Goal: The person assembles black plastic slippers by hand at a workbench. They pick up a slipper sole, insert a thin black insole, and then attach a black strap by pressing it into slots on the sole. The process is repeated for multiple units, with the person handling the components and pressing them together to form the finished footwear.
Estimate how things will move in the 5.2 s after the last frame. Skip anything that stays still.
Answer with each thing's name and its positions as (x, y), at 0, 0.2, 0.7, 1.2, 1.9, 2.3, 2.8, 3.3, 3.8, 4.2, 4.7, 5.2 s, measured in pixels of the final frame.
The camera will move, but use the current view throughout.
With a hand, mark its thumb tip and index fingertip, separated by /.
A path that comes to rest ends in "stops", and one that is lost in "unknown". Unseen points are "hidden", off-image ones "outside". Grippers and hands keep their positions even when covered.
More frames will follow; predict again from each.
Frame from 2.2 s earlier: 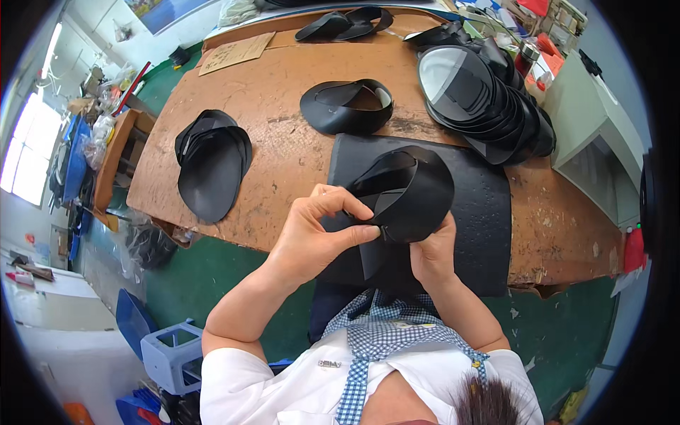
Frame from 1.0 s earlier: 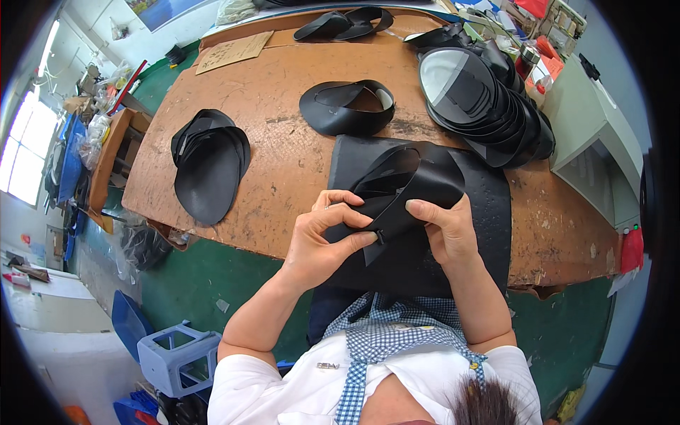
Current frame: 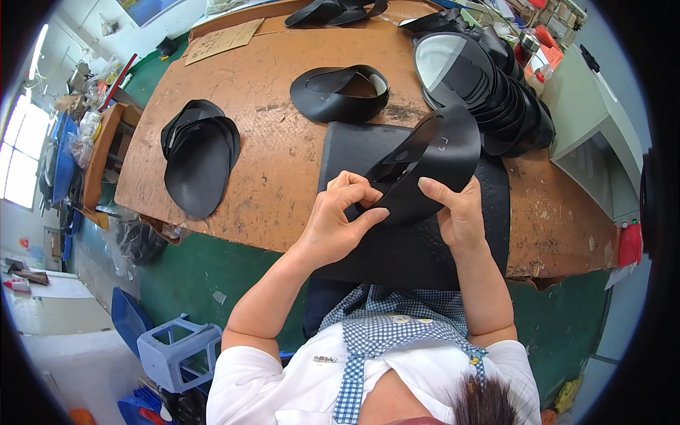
black leather shoe upper with lining: (427, 168) (427, 167) (425, 164) (411, 159) (413, 159) (414, 160) (413, 160) (416, 168) (421, 169) (380, 132) (378, 172) (373, 179)
left hand: (381, 217)/(378, 204) (383, 216)/(386, 192) (387, 196)/(389, 195) (385, 206)/(385, 206) (392, 226)/(392, 210) (395, 217)/(396, 205) (398, 215)/(400, 207) (402, 226)/(404, 217) (408, 215)/(402, 215) (390, 220)/(388, 208) (381, 238)/(370, 203) (338, 212)/(347, 201)
right hand: (421, 184)/(426, 163) (421, 180)/(428, 163) (405, 210)/(408, 192) (408, 203)/(407, 193) (409, 201)/(413, 189) (407, 204)/(410, 193) (406, 208)/(408, 196) (418, 192)/(421, 183) (409, 184)/(417, 170) (422, 146)/(419, 133) (390, 255)/(391, 201) (385, 239)/(400, 229)

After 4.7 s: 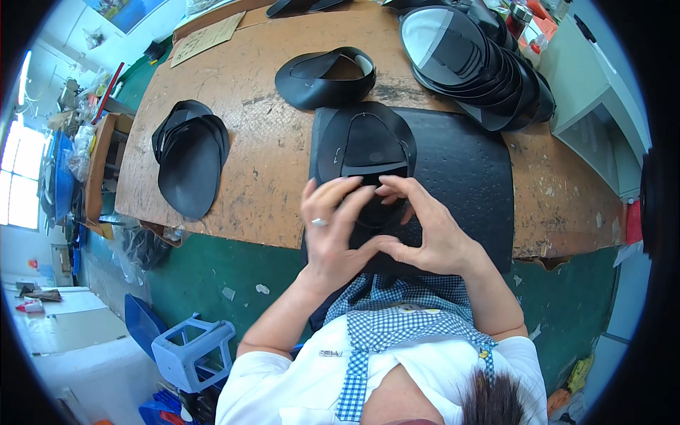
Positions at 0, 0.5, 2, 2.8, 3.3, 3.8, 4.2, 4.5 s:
black leather shoe upper with lining: (368, 157) (364, 164) (327, 166) (327, 166) (327, 164) (331, 166) (333, 171) (330, 173)
left hand: (376, 226)/(360, 190) (331, 201)/(339, 189) (264, 192)/(315, 169) (335, 196)/(333, 175) (341, 196)/(337, 186) (328, 202)/(329, 185) (299, 219)/(326, 195) (302, 204)/(329, 189)
right hand: (387, 244)/(383, 187) (380, 227)/(395, 215) (369, 217)/(371, 202) (369, 214)/(371, 207) (371, 214)/(376, 210) (368, 217)/(372, 215) (373, 218)/(372, 216) (370, 225)/(372, 222)

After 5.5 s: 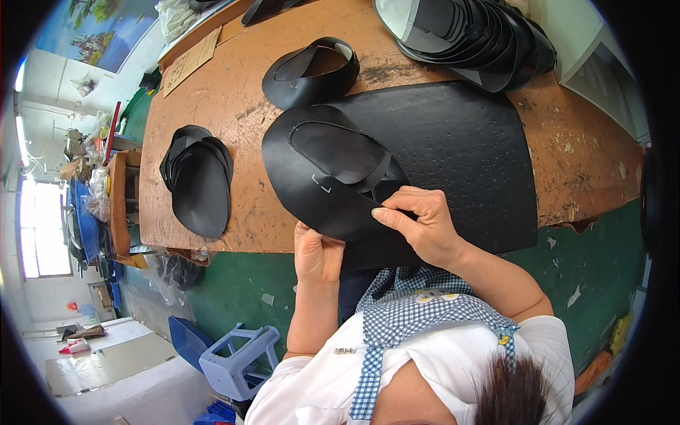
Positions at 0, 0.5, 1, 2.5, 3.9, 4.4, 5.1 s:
black leather shoe upper with lining: (331, 172) (319, 180) (323, 174) (428, 176) (393, 232) (417, 212) (407, 193)
left hand: (323, 221)/(319, 198) (268, 222)/(291, 201) (326, 212)/(317, 200) (368, 238)/(357, 236) (329, 205)/(314, 198) (341, 211)/(330, 191) (333, 182)/(334, 164)
right hand: (377, 214)/(378, 216) (375, 214)/(374, 215) (366, 225)/(369, 224) (408, 228)/(402, 214) (362, 255)/(353, 211) (376, 289)/(354, 251) (487, 167)/(476, 161)

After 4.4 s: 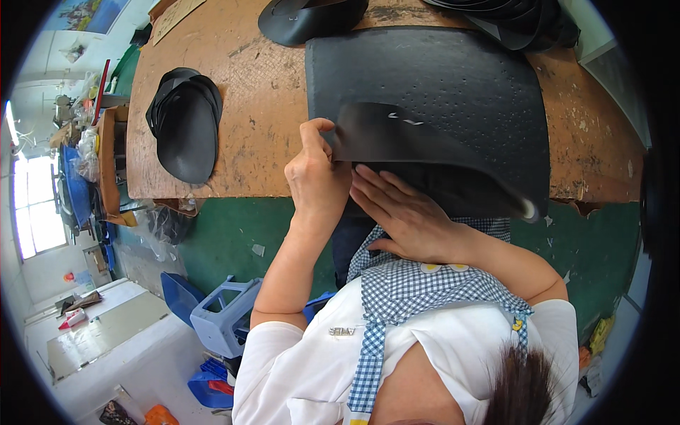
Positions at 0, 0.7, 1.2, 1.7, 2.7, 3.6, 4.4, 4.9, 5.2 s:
black leather shoe upper with lining: (425, 159) (417, 135) (366, 132) (388, 123) (347, 103) (368, 117) (363, 127) (372, 129) (372, 131)
left hand: (340, 151)/(329, 128) (333, 115)/(335, 96) (452, 148)/(447, 117) (345, 95)/(339, 97) (366, 137)/(360, 127) (386, 149)/(400, 124) (292, 111)/(297, 101) (337, 194)/(335, 143) (353, 186)/(335, 143)
right hand: (374, 242)/(353, 197) (503, 122)/(491, 115) (460, 130)/(452, 126) (455, 130)/(457, 109) (394, 181)/(390, 173) (385, 181)/(390, 177) (372, 163)/(384, 145) (373, 186)/(380, 168) (399, 151)/(393, 145)

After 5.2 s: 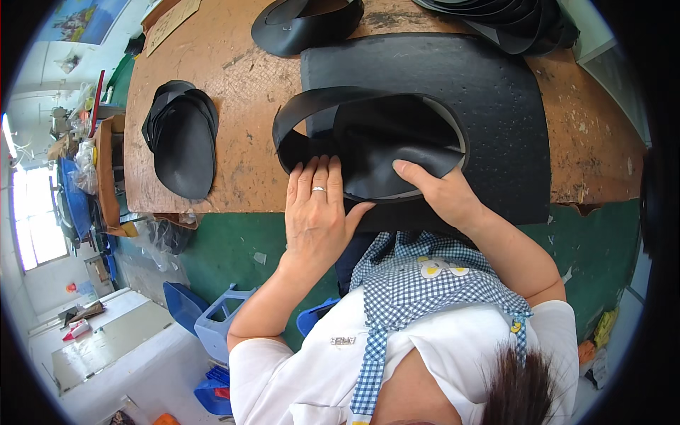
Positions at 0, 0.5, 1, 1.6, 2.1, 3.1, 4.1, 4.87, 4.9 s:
black leather shoe upper with lining: (371, 145) (372, 144) (436, 177) (419, 166) (436, 182) (432, 178) (422, 185) (391, 185) (390, 187)
left hand: (353, 199)/(334, 157) (334, 188)/(337, 166) (406, 156)/(423, 59) (366, 195)/(396, 132) (387, 166)/(380, 156) (377, 159)/(368, 154) (376, 192)/(361, 156) (366, 130)/(356, 112) (367, 130)/(356, 112)
right hand: (399, 165)/(393, 158) (399, 173)/(397, 159) (455, 150)/(442, 123) (456, 187)/(450, 180) (465, 158)/(467, 152) (455, 137)/(465, 143) (444, 159)/(432, 150) (404, 204)/(390, 155) (408, 203)/(399, 150)

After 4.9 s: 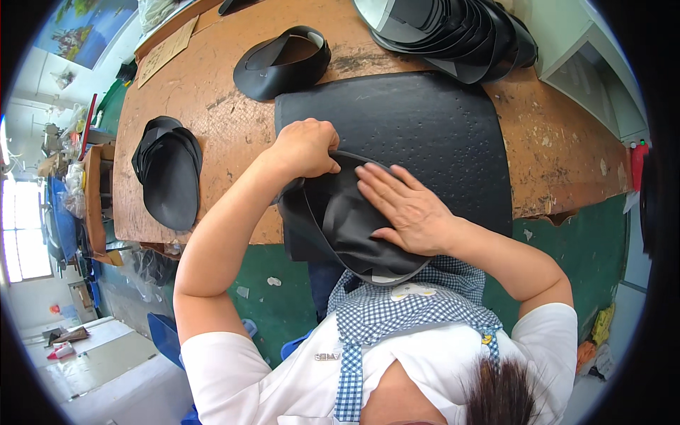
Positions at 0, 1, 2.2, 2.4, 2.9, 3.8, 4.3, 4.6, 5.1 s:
black leather shoe upper with lining: (356, 218) (373, 171) (366, 182) (364, 186) (365, 185) (369, 178) (361, 175) (324, 228) (309, 218)
left hand: (334, 167)/(325, 151) (331, 235)/(338, 212) (306, 179)/(292, 188) (300, 189)/(290, 186) (302, 184)/(290, 198) (350, 174)/(346, 168) (336, 166)/(331, 158) (314, 162)/(305, 166) (304, 162)/(297, 150)
right hand: (373, 232)/(362, 184) (374, 231)/(365, 204) (348, 236)/(342, 182) (345, 246)/(337, 186) (360, 278)/(331, 232) (379, 220)/(371, 202) (398, 215)/(393, 199) (426, 177)/(408, 166) (335, 183)/(317, 157)

